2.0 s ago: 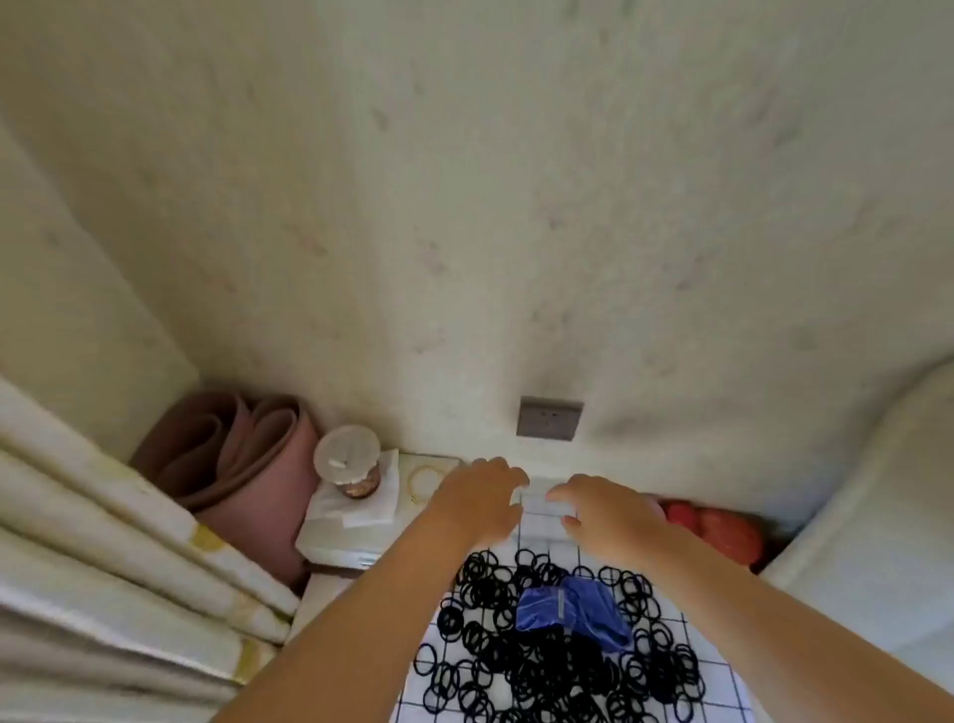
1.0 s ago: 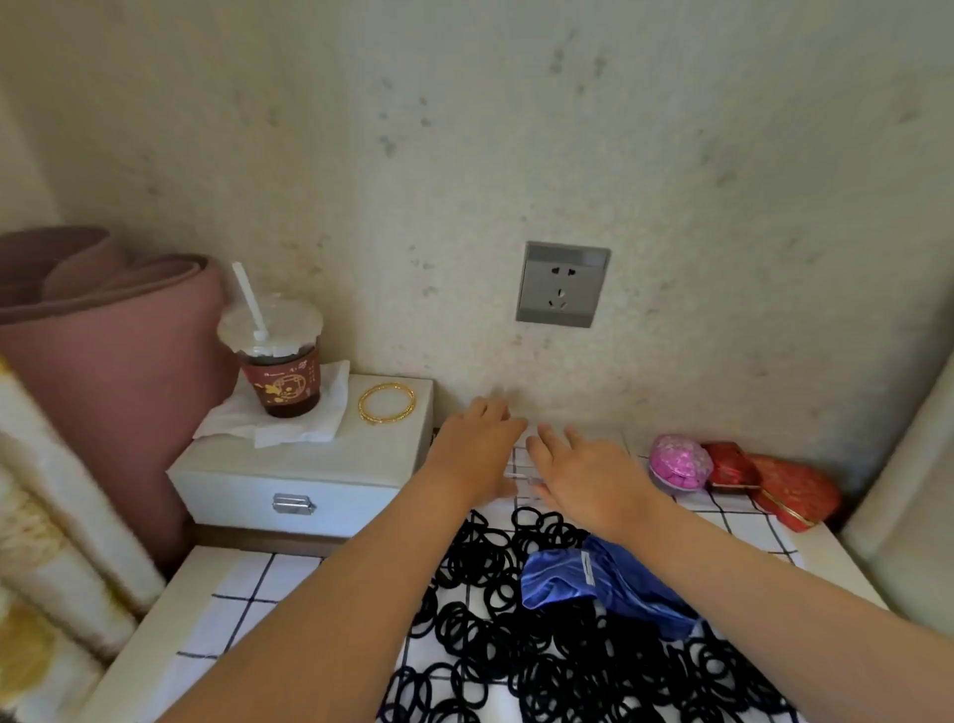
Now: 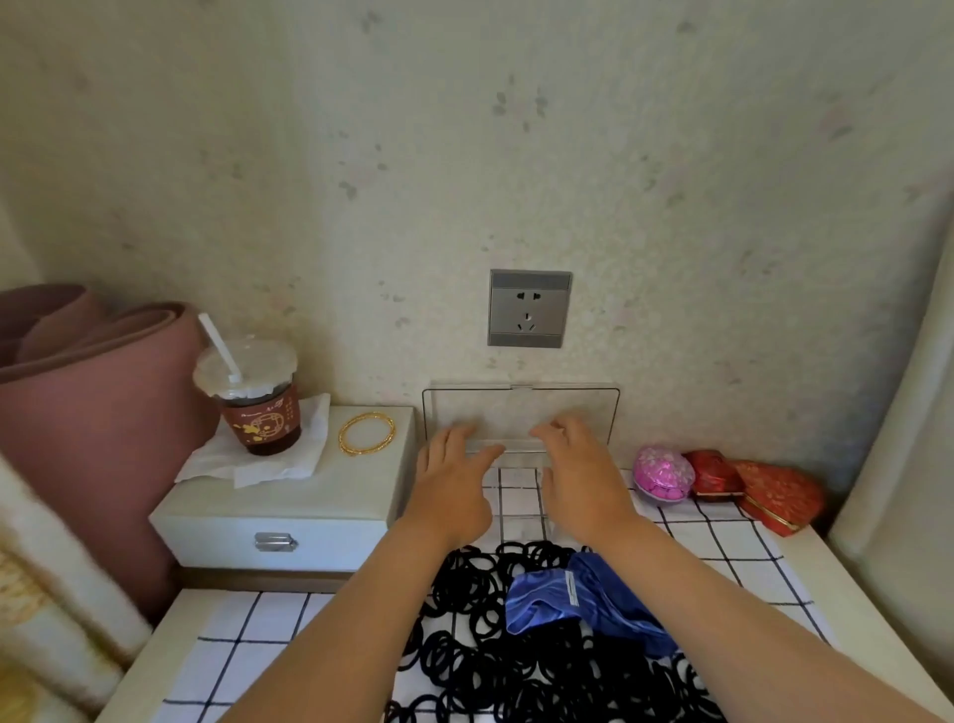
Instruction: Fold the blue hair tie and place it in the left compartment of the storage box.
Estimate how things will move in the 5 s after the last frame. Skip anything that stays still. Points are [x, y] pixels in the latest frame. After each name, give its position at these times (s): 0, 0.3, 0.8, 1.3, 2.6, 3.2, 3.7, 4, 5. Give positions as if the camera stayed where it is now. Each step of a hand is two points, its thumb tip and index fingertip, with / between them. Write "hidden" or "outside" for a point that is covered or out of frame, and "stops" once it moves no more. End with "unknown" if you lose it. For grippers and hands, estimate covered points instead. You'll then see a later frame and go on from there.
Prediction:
clear plastic storage box lid: [520, 419] [536, 435] stops
blue fabric hair tie: [584, 601] [584, 601] [548, 623] [569, 562] [496, 553] [447, 549] [490, 614] [541, 600] [473, 574]
left hand: [472, 493]/[500, 434] [490, 517]/[514, 462] [545, 584]/[557, 564] [577, 609]/[570, 562] [435, 497]/[441, 518] [372, 530]/[408, 522] [410, 558]/[393, 548] [535, 581]/[536, 602] [446, 481]/[459, 512]
right hand: [556, 478]/[533, 437] [564, 496]/[552, 460] [576, 617]/[551, 588] [599, 563]/[584, 562] [553, 585]/[554, 624] [452, 642]/[467, 596] [519, 564]/[494, 586] [543, 524]/[510, 520] [477, 619]/[467, 618]

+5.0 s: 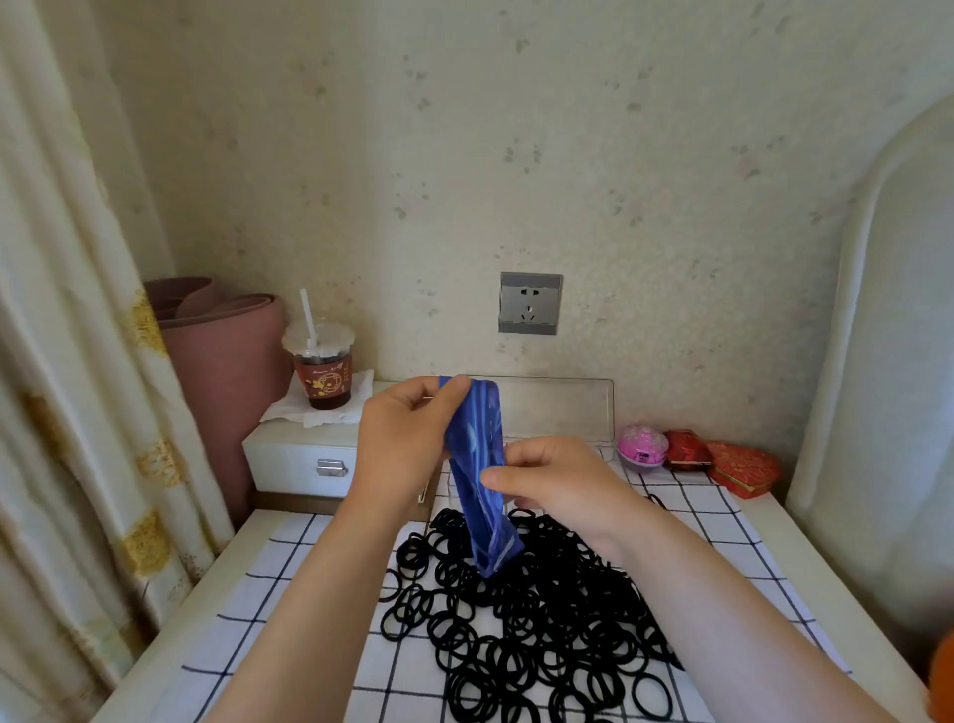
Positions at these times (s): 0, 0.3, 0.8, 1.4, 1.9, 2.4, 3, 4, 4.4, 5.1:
blue fabric hair tie: [480, 470] [473, 468] [477, 510] [491, 469] [505, 492] [523, 508] [514, 508] [501, 499] [511, 501] [499, 489]
left hand: [464, 377]/[471, 402] [430, 399]/[449, 399] [419, 416]/[430, 436] [492, 413]/[506, 411] [499, 458]/[478, 415] [513, 496]/[517, 467] [505, 449]/[518, 463] [483, 468]/[504, 461] [501, 468]/[506, 461] [482, 476]/[495, 462]
right hand: [481, 474]/[474, 473] [489, 537]/[481, 531] [500, 539]/[513, 568] [510, 440]/[504, 414] [516, 475]/[507, 469] [520, 495]/[511, 454] [522, 483]/[514, 472] [514, 463]/[498, 455] [513, 471]/[499, 440] [512, 472]/[494, 454]

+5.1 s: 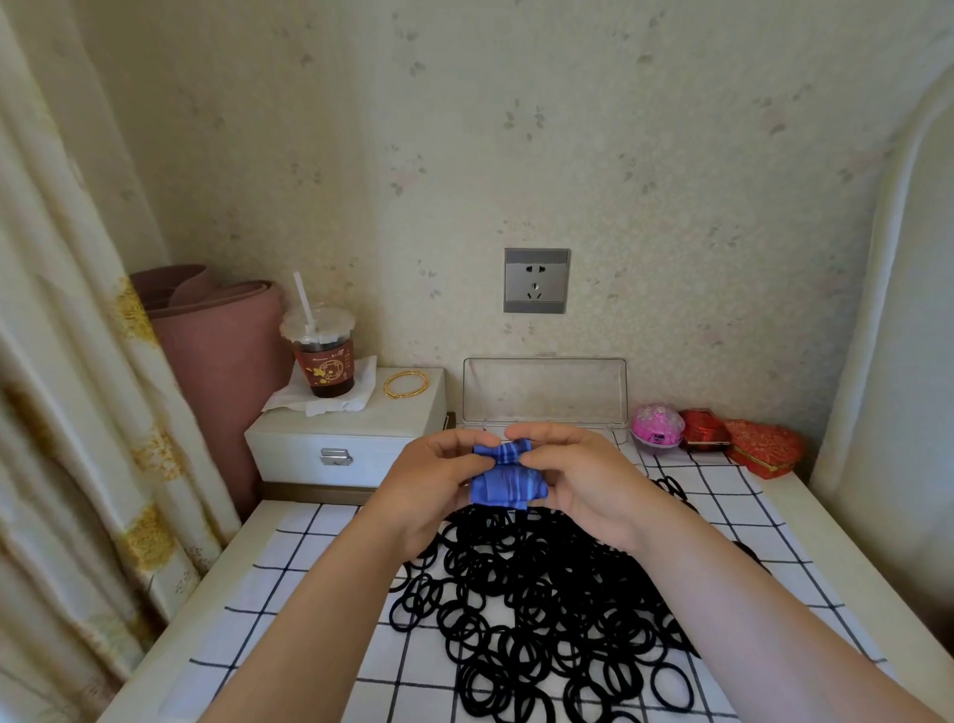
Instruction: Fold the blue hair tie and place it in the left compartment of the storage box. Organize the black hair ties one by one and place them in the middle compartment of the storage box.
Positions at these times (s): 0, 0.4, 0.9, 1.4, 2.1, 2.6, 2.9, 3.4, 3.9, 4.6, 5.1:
blue fabric hair tie: [507, 476] [512, 480] [505, 473] [505, 465] [500, 437] [466, 447] [464, 455] stops
left hand: [489, 462]/[502, 448] [497, 455]/[501, 442] [492, 466]/[499, 444] [497, 480]/[500, 456] [462, 469]/[460, 437] [456, 485]/[456, 441] [458, 487]/[469, 457] [462, 487]/[473, 467] [463, 487]/[475, 465] [460, 479]/[472, 456] [513, 565]/[530, 549]
right hand: [520, 457]/[501, 439] [521, 467]/[504, 441] [513, 470]/[494, 448] [512, 477]/[500, 438] [503, 432]/[504, 422] [467, 440]/[474, 445] [469, 449]/[477, 450] [471, 442]/[467, 442] [479, 459]/[459, 455] [485, 446]/[467, 430] [549, 537]/[537, 528]

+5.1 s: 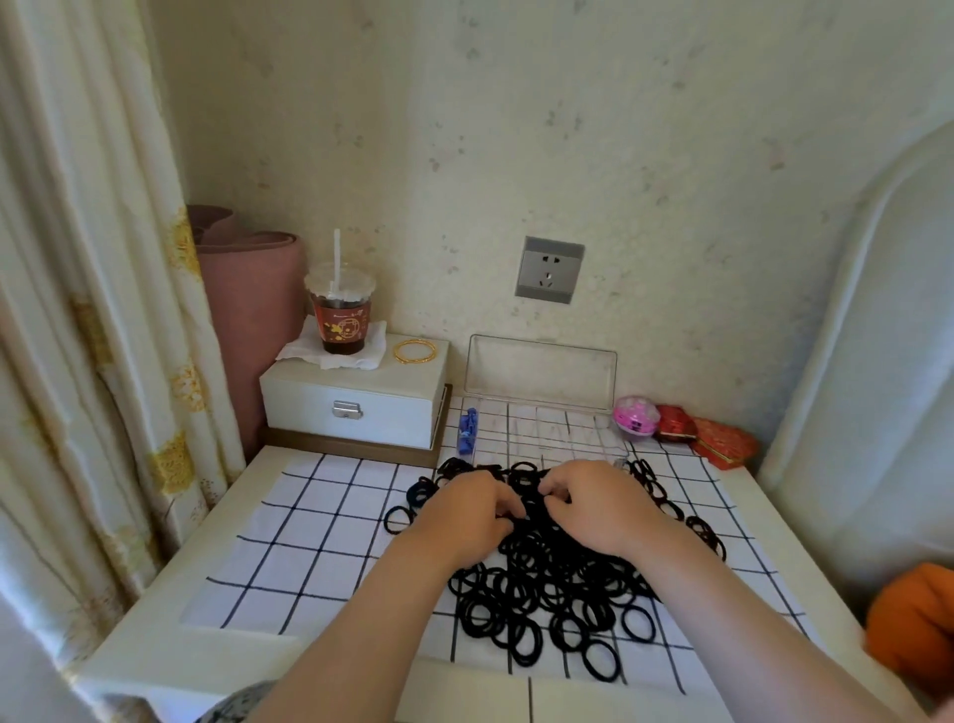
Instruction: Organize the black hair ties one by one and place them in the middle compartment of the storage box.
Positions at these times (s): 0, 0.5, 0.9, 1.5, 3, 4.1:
bunch of black hair ties: hidden [518, 492] [520, 453] [480, 463] [514, 452] [526, 447]
left hand: [513, 516]/[528, 504] [515, 496]/[530, 469] [518, 452]/[533, 442] [484, 461]/[480, 449] [514, 449]/[522, 435] [517, 436]/[525, 440]
right hand: [546, 494]/[534, 488] [529, 498]/[530, 507] [526, 450]/[523, 452] [518, 501]/[521, 491] [534, 428]/[521, 447] [523, 447]/[523, 442]

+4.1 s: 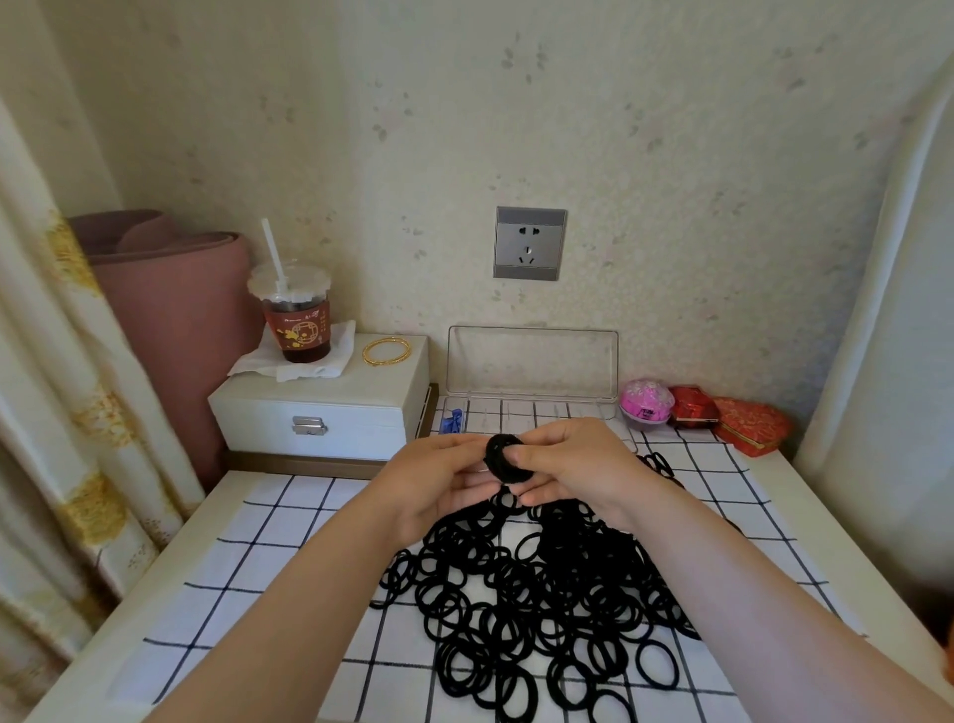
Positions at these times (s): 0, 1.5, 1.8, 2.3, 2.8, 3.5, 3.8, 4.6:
bunch of black hair ties: [508, 458] [462, 430] [465, 445] stops
bunch of black hair ties: hidden hidden hidden hidden hidden [457, 504] [467, 485] [446, 469]
left hand: [496, 446]/[508, 448] [458, 468]/[454, 425] [455, 463]/[459, 442] [460, 462]/[455, 421] [435, 476]/[441, 444] [462, 506]/[468, 482] [473, 481]/[480, 476] [449, 467]/[453, 465]
right hand: [504, 458]/[506, 450] [464, 426]/[483, 443] [484, 430]/[497, 444] [478, 422]/[465, 421] [489, 444]/[465, 444] [472, 510]/[479, 505] [482, 494]/[474, 493] [459, 457]/[448, 449]

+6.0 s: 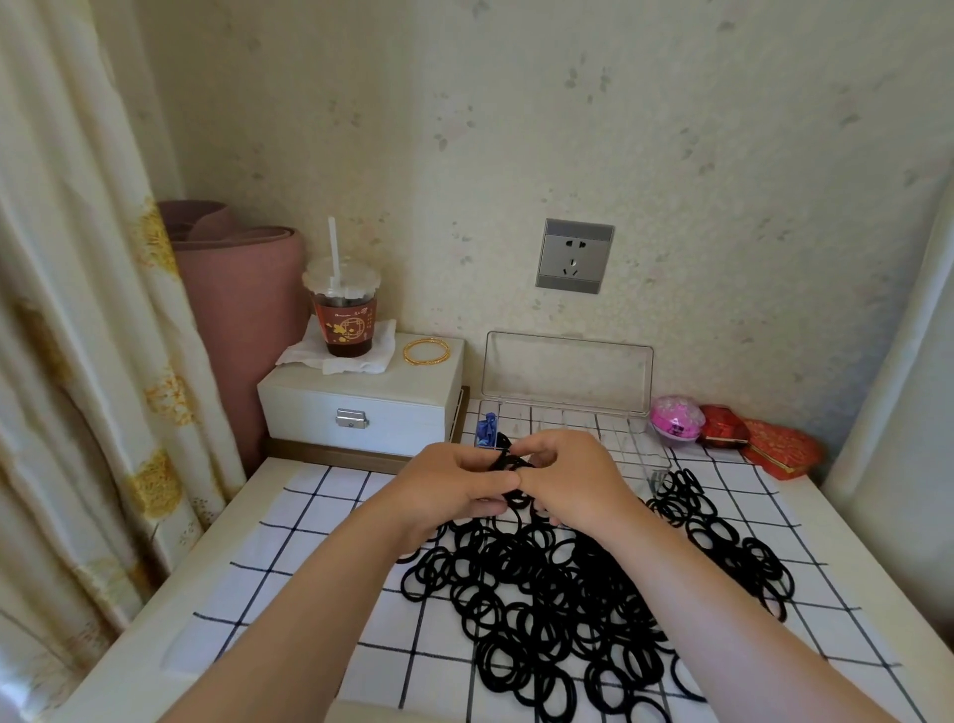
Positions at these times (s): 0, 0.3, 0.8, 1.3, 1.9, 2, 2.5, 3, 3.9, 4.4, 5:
bunch of black hair ties: [513, 479] [506, 478] [508, 477] [498, 406] [496, 424] [498, 422] [501, 427] stops
bunch of black hair ties: hidden hidden hidden hidden hidden hidden hidden [506, 501] [512, 503] [484, 497] [508, 490]
left hand: [519, 482]/[522, 466] [509, 482]/[516, 465] [517, 472]/[517, 452] [496, 454]/[488, 415] [496, 450]/[489, 408] [498, 450]/[492, 412] [498, 455]/[497, 420] [488, 494]/[499, 491] [517, 510]/[518, 493] [488, 490]/[499, 483] [504, 477]/[514, 462]
right hand: [508, 469]/[506, 445] [509, 480]/[495, 472] [511, 465]/[507, 474] [503, 399]/[514, 415] [519, 418]/[533, 432] [531, 406]/[525, 408] [514, 426]/[501, 431] [525, 506]/[510, 509] [512, 509]/[514, 511] [514, 490]/[512, 496] [514, 479]/[515, 457]

